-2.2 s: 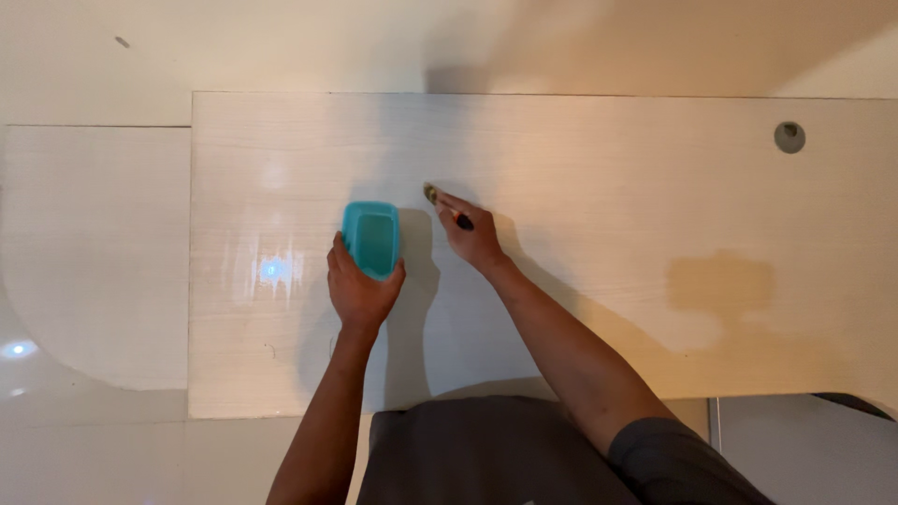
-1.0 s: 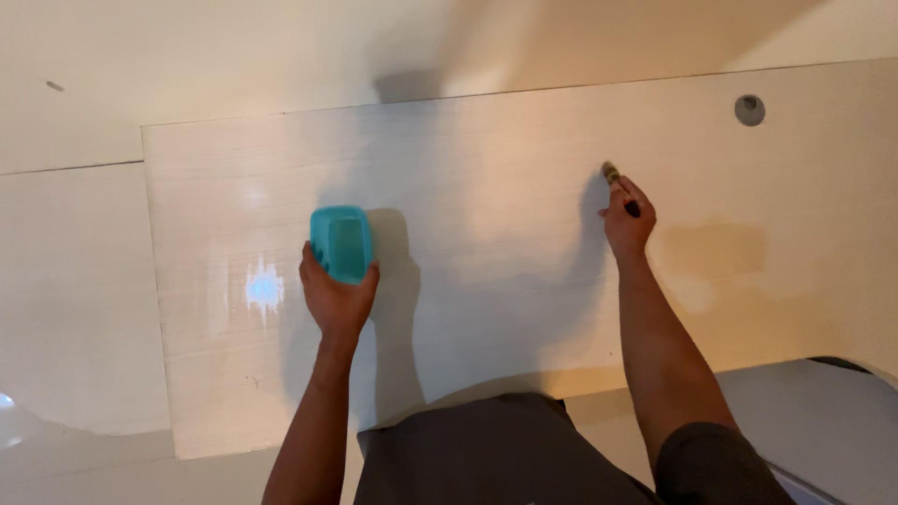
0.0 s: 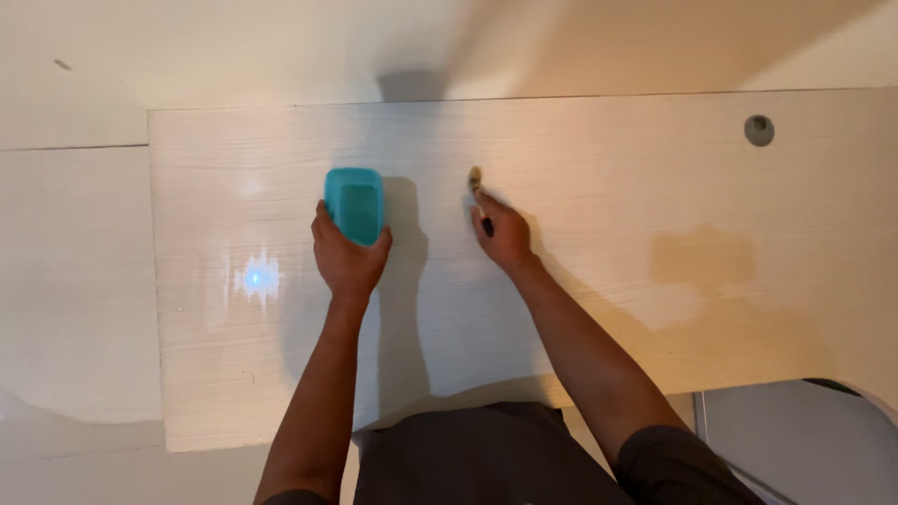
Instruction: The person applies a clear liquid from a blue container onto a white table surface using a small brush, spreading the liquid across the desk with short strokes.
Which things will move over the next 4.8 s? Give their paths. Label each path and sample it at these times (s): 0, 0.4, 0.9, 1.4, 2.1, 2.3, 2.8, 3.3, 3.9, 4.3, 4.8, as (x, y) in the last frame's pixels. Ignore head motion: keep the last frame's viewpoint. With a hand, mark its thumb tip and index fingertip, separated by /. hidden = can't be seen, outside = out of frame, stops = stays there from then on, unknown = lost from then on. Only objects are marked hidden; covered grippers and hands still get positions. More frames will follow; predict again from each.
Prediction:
small paintbrush: (481, 202) (434, 202) (484, 183) (552, 180) (616, 170) (587, 171) (522, 176) (446, 183) (511, 179) (585, 174) (569, 164)
right hand: (474, 209)/(478, 191) (422, 208)/(423, 188) (479, 185)/(478, 173) (547, 183)/(549, 172) (613, 168)/(628, 155) (580, 173)/(586, 158) (513, 181)/(519, 163) (437, 187)/(441, 169) (506, 185)/(508, 172) (580, 177)/(586, 169) (563, 167)/(570, 152)

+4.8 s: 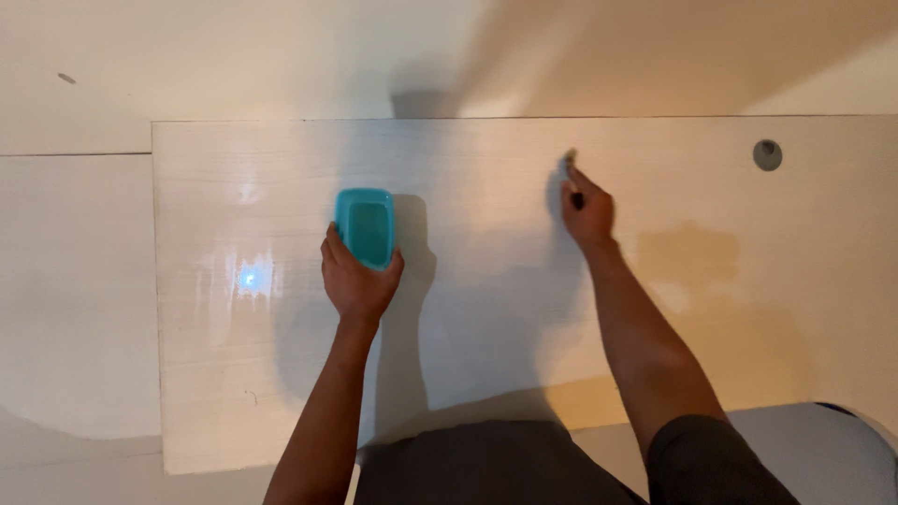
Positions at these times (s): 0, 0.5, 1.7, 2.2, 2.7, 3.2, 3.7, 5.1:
turquoise plastic container: (366, 227) (366, 225) (358, 210) (362, 210) stops
small paintbrush: (572, 180) (469, 178) (578, 167) (632, 159) (531, 165) (434, 167) (477, 156) (563, 157)
left hand: (396, 251)/(330, 223) (397, 251)/(330, 222) (392, 235)/(324, 206) (397, 235)/(328, 206) stops
right hand: (566, 183)/(573, 168) (461, 185)/(464, 165) (573, 167)/(573, 159) (627, 154)/(631, 146) (522, 167)/(530, 149) (427, 176)/(427, 150) (475, 156)/(470, 149) (563, 151)/(554, 147)

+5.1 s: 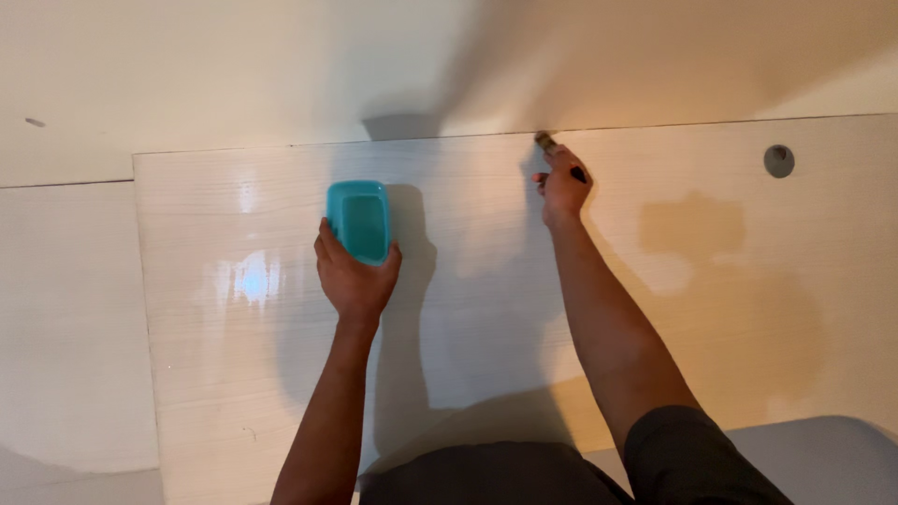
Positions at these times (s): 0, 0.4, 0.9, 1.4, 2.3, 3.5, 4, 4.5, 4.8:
turquoise plastic container: (359, 220) (361, 220) (363, 220) (361, 219) (356, 220) (355, 223) (347, 231) (403, 268) (449, 327)
small paintbrush: (561, 157) (510, 156) (449, 162) (520, 153) (561, 156) (560, 160) (582, 232) (583, 299) (542, 338)
left hand: (394, 246)/(321, 218) (394, 244)/(322, 217) (397, 245)/(326, 218) (396, 245)/(324, 217) (391, 245)/(319, 218) (388, 249)/(317, 222) (383, 257)/(310, 230) (424, 297)/(364, 256) (459, 359)/(415, 310)
right hand: (561, 151)/(552, 146) (509, 149)/(502, 147) (449, 160)/(442, 154) (522, 147)/(513, 145) (565, 148)/(555, 143) (561, 153)/(553, 148) (583, 231)/(578, 223) (586, 297)/(576, 285) (544, 333)/(533, 321)

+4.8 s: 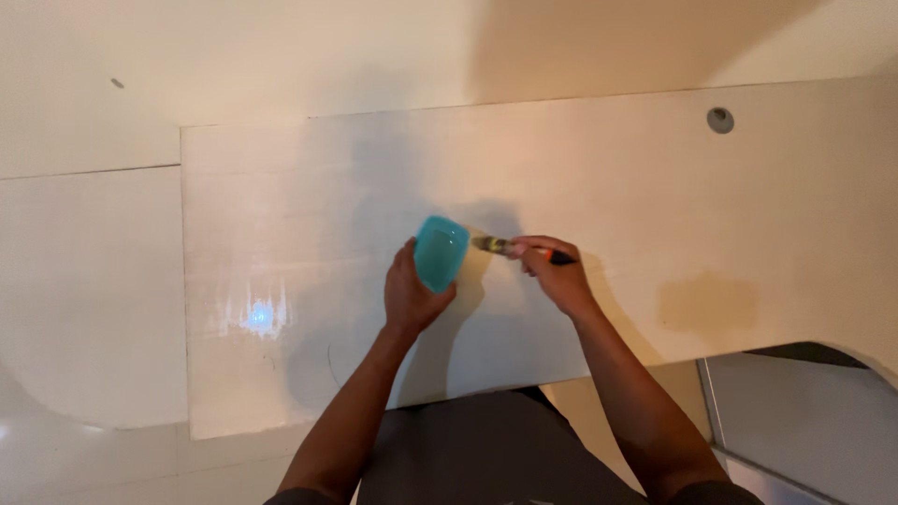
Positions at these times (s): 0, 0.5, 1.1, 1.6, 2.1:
turquoise plastic container: (441, 252) (453, 279) (450, 281) (461, 277) (459, 266)
small paintbrush: (522, 251) (460, 285) (454, 302) (481, 290) (506, 253)
left hand: (450, 283)/(410, 238) (460, 316)/(435, 259) (454, 322)/(432, 263) (462, 315)/(436, 254) (463, 301)/(434, 245)
right hand: (523, 244)/(514, 239) (453, 295)/(450, 282) (445, 310)/(458, 313) (477, 289)/(479, 294) (504, 253)/(500, 250)

